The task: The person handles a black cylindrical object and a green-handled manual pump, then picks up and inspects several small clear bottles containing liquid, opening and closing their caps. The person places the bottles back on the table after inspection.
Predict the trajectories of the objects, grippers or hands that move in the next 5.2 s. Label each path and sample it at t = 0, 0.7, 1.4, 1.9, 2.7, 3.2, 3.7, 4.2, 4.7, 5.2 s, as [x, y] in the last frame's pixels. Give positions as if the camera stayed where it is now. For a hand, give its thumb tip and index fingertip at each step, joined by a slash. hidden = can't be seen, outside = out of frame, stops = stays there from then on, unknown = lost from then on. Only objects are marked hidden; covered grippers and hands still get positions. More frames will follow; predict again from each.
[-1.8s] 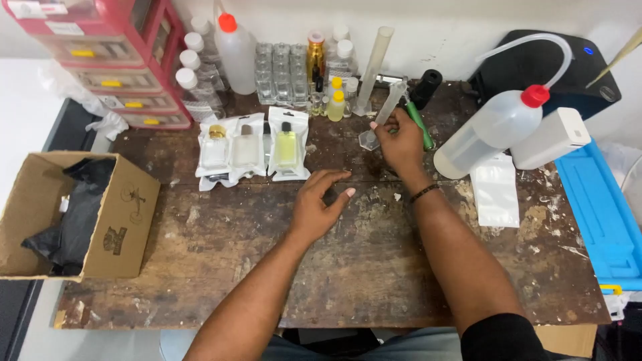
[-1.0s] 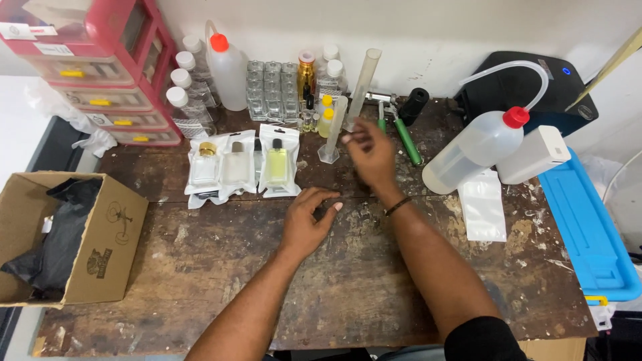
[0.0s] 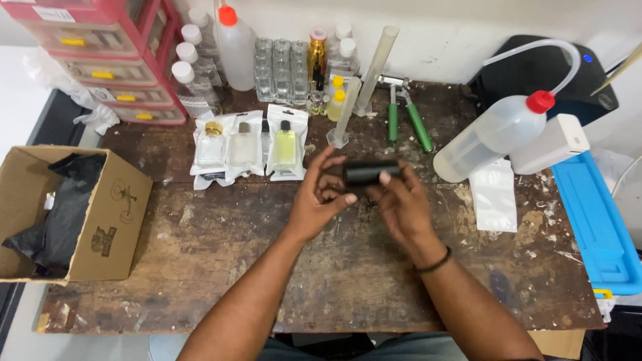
black cylindrical tool: [371, 172] [351, 212] [363, 203] [351, 200] [353, 197] [359, 183] [354, 184] [383, 132] [367, 115] [368, 117]
left hand: [356, 196]/[330, 148] [371, 223]/[359, 186] [361, 205]/[367, 177] [349, 205]/[360, 178] [349, 202]/[358, 176] [348, 198]/[342, 165] [349, 201]/[341, 165] [348, 195]/[345, 171] [348, 195]/[351, 184] [351, 199]/[353, 189]
right hand: [381, 172]/[386, 156] [360, 208]/[342, 197] [357, 214]/[371, 194] [350, 205]/[358, 188] [353, 205]/[361, 194] [361, 194]/[379, 175] [361, 201]/[372, 175] [385, 136]/[401, 107] [364, 118]/[378, 91] [409, 123]/[420, 106]

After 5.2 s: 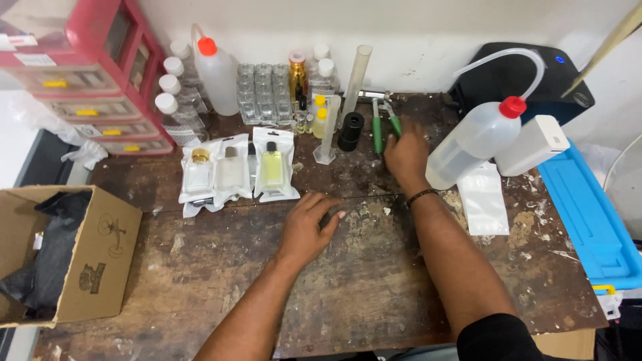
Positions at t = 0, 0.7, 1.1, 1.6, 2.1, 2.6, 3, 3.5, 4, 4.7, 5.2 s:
green-handled metal crimping tool: [382, 117] [383, 121] [388, 120] [393, 127] [394, 221] [341, 274] [332, 265] [328, 232] [332, 244] [329, 251] [333, 249]
left hand: [339, 214]/[340, 205] [343, 214]/[345, 207] [341, 216]/[343, 208] [342, 216]/[346, 207] [346, 215]/[337, 178] [315, 242]/[318, 211] [304, 215]/[311, 190] [308, 206]/[297, 191] [354, 231]/[323, 211] [349, 236]/[319, 220] [348, 235]/[322, 221]
right hand: [392, 134]/[402, 118] [384, 145]/[395, 140] [391, 143]/[400, 131] [401, 155]/[411, 139] [402, 259]/[414, 238] [379, 290]/[395, 250] [363, 257]/[374, 231] [381, 220]/[368, 201] [346, 235]/[321, 196] [369, 248]/[312, 206] [355, 232]/[310, 204]

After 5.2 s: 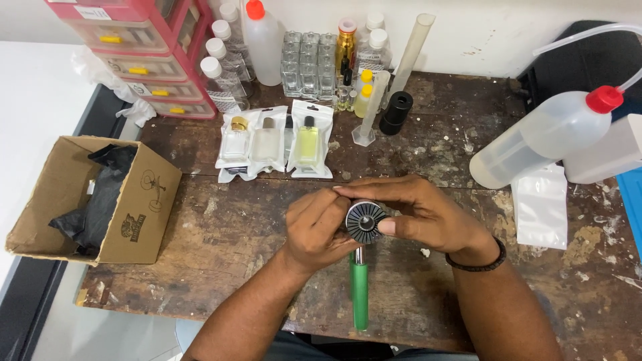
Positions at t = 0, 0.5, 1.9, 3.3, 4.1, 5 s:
green-handled metal crimping tool: [362, 243] [353, 240] [372, 212] [364, 216] [379, 223] [382, 221]
left hand: [380, 226]/[353, 208] [375, 236]/[349, 206] [344, 192]/[346, 166] [335, 186]/[336, 185] [354, 196]/[362, 176] [349, 198]/[360, 170]
right hand: [388, 226]/[342, 188] [361, 241]/[345, 193] [394, 216]/[396, 170] [411, 205]/[410, 190] [369, 262]/[351, 256] [356, 254]/[368, 279]

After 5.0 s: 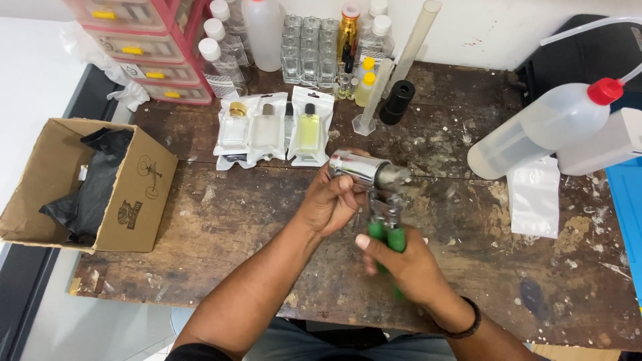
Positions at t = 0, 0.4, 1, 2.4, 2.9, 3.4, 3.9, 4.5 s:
green-handled metal crimping tool: [384, 208] [365, 195] [366, 188] [379, 186] [377, 192] [379, 193] [376, 196] [369, 212]
left hand: [352, 184]/[363, 157] [336, 168]/[361, 149] [328, 163]/[339, 160] [344, 170]/[348, 166] [346, 172]/[348, 169] [351, 170]/[351, 165] [379, 177]/[347, 167] [386, 188]/[348, 183]
right hand: [359, 240]/[369, 264] [346, 234]/[349, 203] [353, 217]/[365, 222] [357, 216]/[372, 232] [355, 225]/[362, 227] [354, 221]/[363, 229] [383, 227]/[372, 214] [371, 229]/[361, 230]

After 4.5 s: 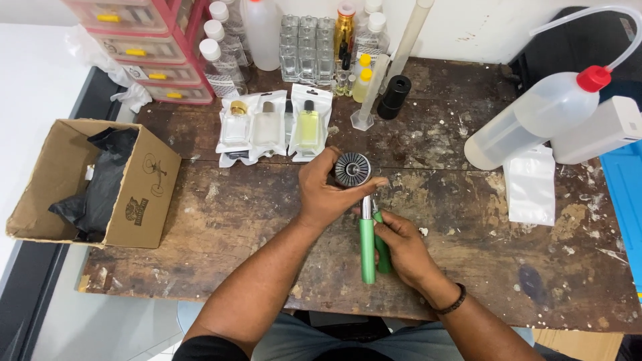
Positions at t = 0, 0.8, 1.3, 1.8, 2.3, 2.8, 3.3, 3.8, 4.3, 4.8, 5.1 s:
green-handled metal crimping tool: [366, 203] [377, 185] [432, 136] [444, 112] [436, 95] [430, 89] [425, 86] [423, 86] [425, 84] [422, 92] [422, 92]
left hand: [381, 178]/[344, 174] [367, 164]/[345, 154] [396, 196]/[391, 142] [412, 166]/[410, 145] [417, 133]/[410, 118] [413, 139]/[407, 114] [411, 137]/[410, 116] [409, 136]/[411, 114] [409, 134]/[411, 113] [409, 153]/[405, 124] [385, 192]/[386, 167]
right hand: [369, 220]/[359, 222] [384, 215]/[389, 199] [438, 177]/[434, 165] [449, 141]/[459, 130] [447, 119]/[453, 107] [443, 109]/[448, 98] [438, 106]/[442, 98] [434, 108]/[440, 97] [436, 101]/[450, 88] [414, 157]/[418, 146] [399, 186]/[395, 165]

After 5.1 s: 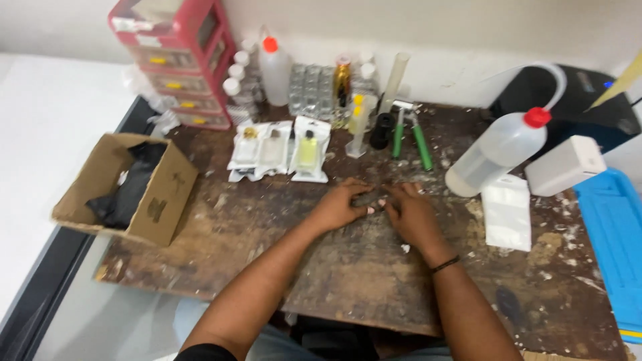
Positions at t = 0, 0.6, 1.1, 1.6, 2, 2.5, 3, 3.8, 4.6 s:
left hand: [370, 210]/[372, 190] [348, 214]/[353, 194] [345, 215]/[352, 195] [346, 213]/[353, 194] [346, 213]/[349, 193] [369, 231]/[364, 178] [334, 279]/[374, 243] [336, 189]/[328, 211] [353, 209]/[352, 206]
right hand: [385, 208]/[382, 190] [382, 201]/[383, 190] [383, 202]/[386, 190] [383, 204]/[385, 190] [384, 210]/[386, 197] [365, 219]/[369, 173] [370, 239]/[360, 186] [379, 200]/[379, 227] [358, 210]/[357, 203]

